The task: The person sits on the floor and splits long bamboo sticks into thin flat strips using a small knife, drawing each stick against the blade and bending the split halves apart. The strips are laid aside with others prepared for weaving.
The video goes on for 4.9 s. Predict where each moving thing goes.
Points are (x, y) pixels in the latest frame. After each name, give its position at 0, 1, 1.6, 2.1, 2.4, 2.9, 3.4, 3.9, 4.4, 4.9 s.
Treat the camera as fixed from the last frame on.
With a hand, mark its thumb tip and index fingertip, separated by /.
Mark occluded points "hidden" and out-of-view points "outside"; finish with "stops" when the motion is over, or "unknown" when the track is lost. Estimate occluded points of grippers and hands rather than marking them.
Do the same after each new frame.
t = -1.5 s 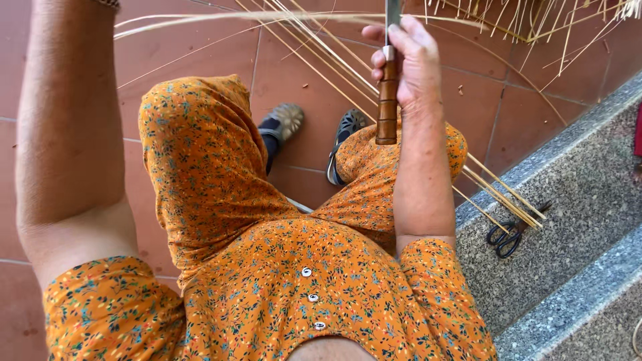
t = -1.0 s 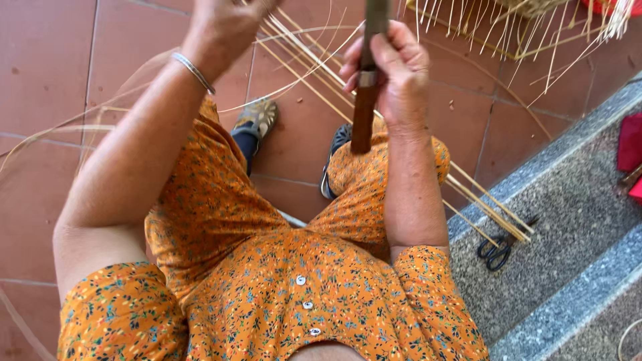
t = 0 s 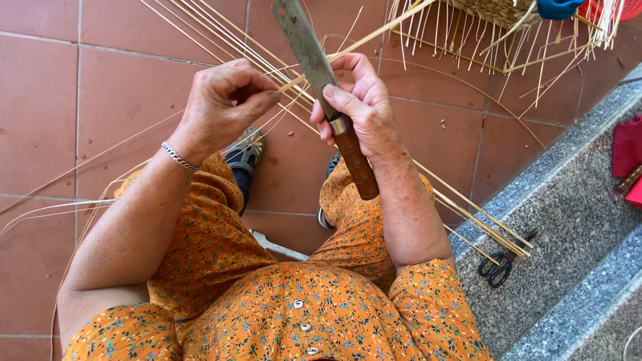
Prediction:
wooden-handled knife: (331, 100) (394, 100) (462, 104) (309, 120) (349, 107) (406, 106) (459, 102) (316, 109) (304, 114) (325, 98)
flat bamboo stick: (356, 44) (371, 67) (322, 50) (374, 55) (381, 57) (369, 76) (256, 29) (350, 40) (350, 39) (362, 42)
left hand: (276, 97)/(273, 92) (252, 113)/(247, 104) (227, 100)/(224, 96) (280, 100)/(282, 100) (279, 105)/(279, 106) (240, 112)/(241, 110) (211, 79)/(214, 82) (272, 86)/(281, 95) (265, 97)/(268, 99) (253, 106)/(259, 105)
right hand: (328, 86)/(331, 66) (397, 79)/(406, 60) (482, 71)/(490, 57) (308, 107)/(306, 89) (351, 92)/(357, 78) (415, 83)/(422, 68) (481, 66)/(484, 50) (319, 98)/(315, 68) (303, 103)/(297, 74) (324, 83)/(328, 62)

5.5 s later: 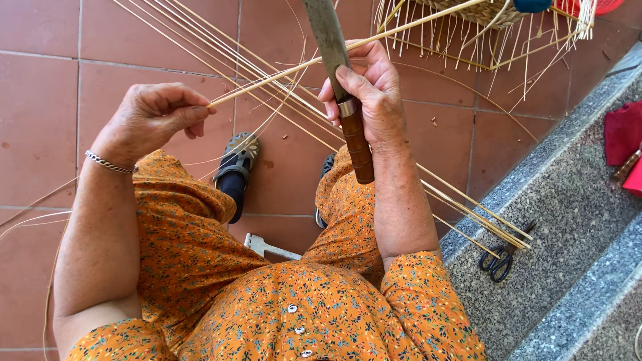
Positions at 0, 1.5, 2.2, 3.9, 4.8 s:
wooden-handled knife: (343, 88) (358, 82) (334, 82) (267, 124) (268, 126)
flat bamboo stick: (346, 49) (297, 68) (314, 38) (283, 30) (280, 21)
left hand: (205, 114)/(209, 113) (204, 111)/(204, 113) (218, 93)/(228, 93) unknown
right hand: (341, 67)/(345, 53) (363, 58)/(364, 49) (333, 58)/(328, 22) (259, 118)/(245, 91) (262, 120)/(243, 91)

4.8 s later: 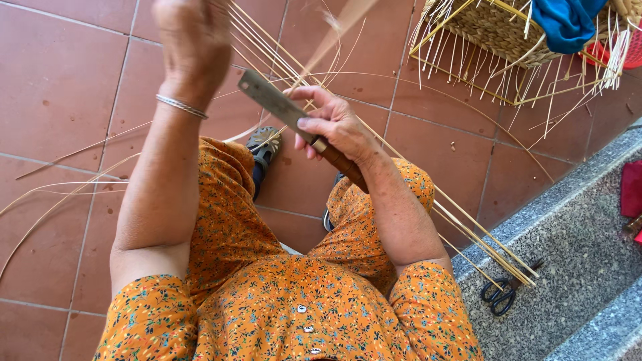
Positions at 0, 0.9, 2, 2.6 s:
wooden-handled knife: (306, 128) (319, 106) (373, 94) (393, 92)
flat bamboo stick: (336, 34) (359, 45) (384, 59) (377, 62)
left hand: outside/(223, 7) (285, 92)/(287, 94) (246, 108)/(246, 110) (222, 111)/(227, 106)
right hand: (302, 122)/(289, 93) (323, 94)/(321, 63) (371, 74)/(374, 65) (394, 67)/(400, 63)

